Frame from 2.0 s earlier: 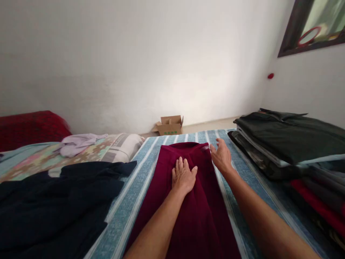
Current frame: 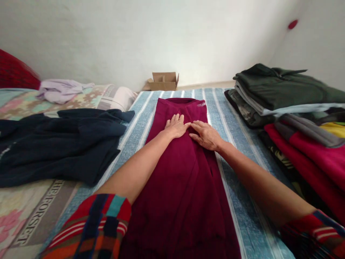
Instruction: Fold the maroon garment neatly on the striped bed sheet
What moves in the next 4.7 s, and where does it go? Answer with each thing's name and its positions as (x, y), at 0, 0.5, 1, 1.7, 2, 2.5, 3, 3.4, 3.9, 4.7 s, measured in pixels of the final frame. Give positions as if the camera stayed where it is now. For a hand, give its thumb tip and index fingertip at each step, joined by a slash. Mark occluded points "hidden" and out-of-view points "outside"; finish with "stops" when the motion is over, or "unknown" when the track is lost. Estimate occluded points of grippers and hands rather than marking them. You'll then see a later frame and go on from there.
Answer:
left hand: (190, 123)/(182, 116) (192, 146)/(188, 138) (206, 229)/(200, 198) (200, 176)/(196, 181) (192, 171)/(188, 177) (188, 171)/(180, 173) (188, 171)/(180, 172) (188, 172)/(181, 173) (193, 174)/(194, 172) (192, 182)/(187, 175)
right hand: (190, 134)/(189, 125) (206, 160)/(204, 160) (204, 173)/(210, 180) (197, 190)/(193, 195) (187, 207)/(178, 201) (178, 228)/(171, 220) (182, 222)/(176, 227) (182, 221)/(178, 228) (192, 215)/(195, 217) (198, 202)/(193, 197)

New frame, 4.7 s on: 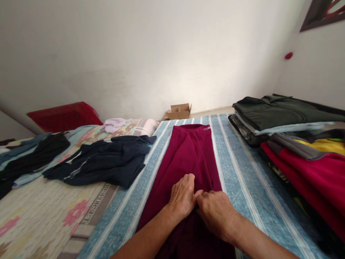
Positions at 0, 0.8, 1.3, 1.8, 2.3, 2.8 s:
left hand: (198, 190)/(195, 185) (164, 183)/(161, 183) (166, 185)/(164, 182) (165, 184)/(164, 183) (163, 184)/(162, 184) (192, 171)/(190, 159)
right hand: (202, 206)/(198, 203) (194, 202)/(195, 209) stops

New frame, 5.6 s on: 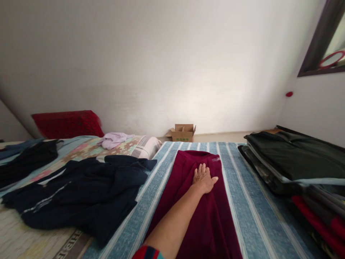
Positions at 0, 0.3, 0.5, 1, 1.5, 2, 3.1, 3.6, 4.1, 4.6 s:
maroon sweatshirt: (194, 205) (194, 205) (194, 206) (197, 213) (199, 231) (196, 232) (199, 241) (199, 241) (199, 241) (197, 237)
left hand: (217, 177)/(208, 167) (217, 178)/(209, 168) (217, 178)/(209, 168) (217, 177)/(211, 170) (210, 211)/(205, 206) (214, 223)/(207, 209) outside outside outside outside

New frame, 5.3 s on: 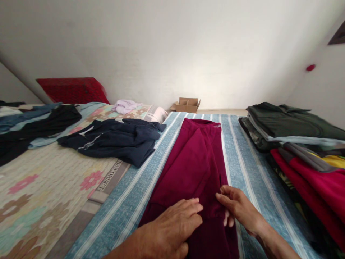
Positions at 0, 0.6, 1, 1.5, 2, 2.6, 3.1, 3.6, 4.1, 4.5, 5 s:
maroon sweatshirt: (195, 168) (195, 169) (195, 168) (194, 164) (193, 158) stops
left hand: (182, 249)/(204, 229) (192, 242)/(201, 241) (195, 256)/(204, 238) (210, 143)/(209, 140) (211, 142)/(206, 135) (204, 141)/(203, 134) (192, 133)/(194, 131) (196, 129)/(196, 130) (195, 127)/(197, 129) (195, 127)/(197, 128) (191, 127)/(196, 123)
right hand: (213, 197)/(221, 202) (217, 212)/(219, 203) (218, 212)/(217, 195) (197, 203)/(200, 184) (204, 170)/(199, 166) (203, 132)/(199, 131) stops

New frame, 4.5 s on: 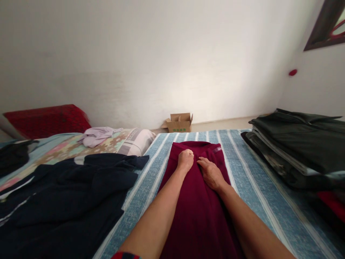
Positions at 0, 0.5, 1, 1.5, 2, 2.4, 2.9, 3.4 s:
maroon sweatshirt: (196, 201) (195, 201) (195, 202) (196, 203) (193, 202) (193, 200) (200, 220) (207, 241)
left hand: (191, 155)/(194, 156) (186, 156)/(191, 149) (190, 154)/(193, 154) (191, 150)/(192, 153) (189, 159)/(192, 157) (201, 171)/(194, 161) (201, 207)/(197, 191) outside/(204, 252)
right hand: (202, 167)/(195, 161) (201, 166)/(195, 164) (202, 166)/(195, 162) (202, 166)/(196, 162) (202, 166)/(196, 162) (203, 167)/(197, 162) (204, 167)/(199, 163) (195, 182)/(198, 178)

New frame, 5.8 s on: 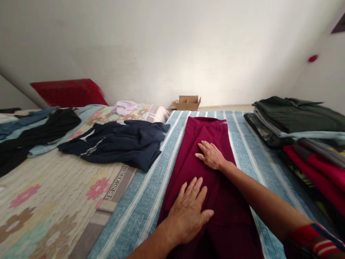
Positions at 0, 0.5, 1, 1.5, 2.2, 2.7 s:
left hand: (211, 213)/(207, 189) (212, 209)/(208, 187) (209, 205)/(207, 185) (204, 197)/(205, 181) (206, 203)/(204, 184) (207, 209)/(205, 187)
right hand: (196, 155)/(198, 145) (203, 182)/(203, 167) (211, 215)/(208, 200) (208, 225)/(210, 202) (210, 227)/(211, 195) (205, 242)/(208, 204)

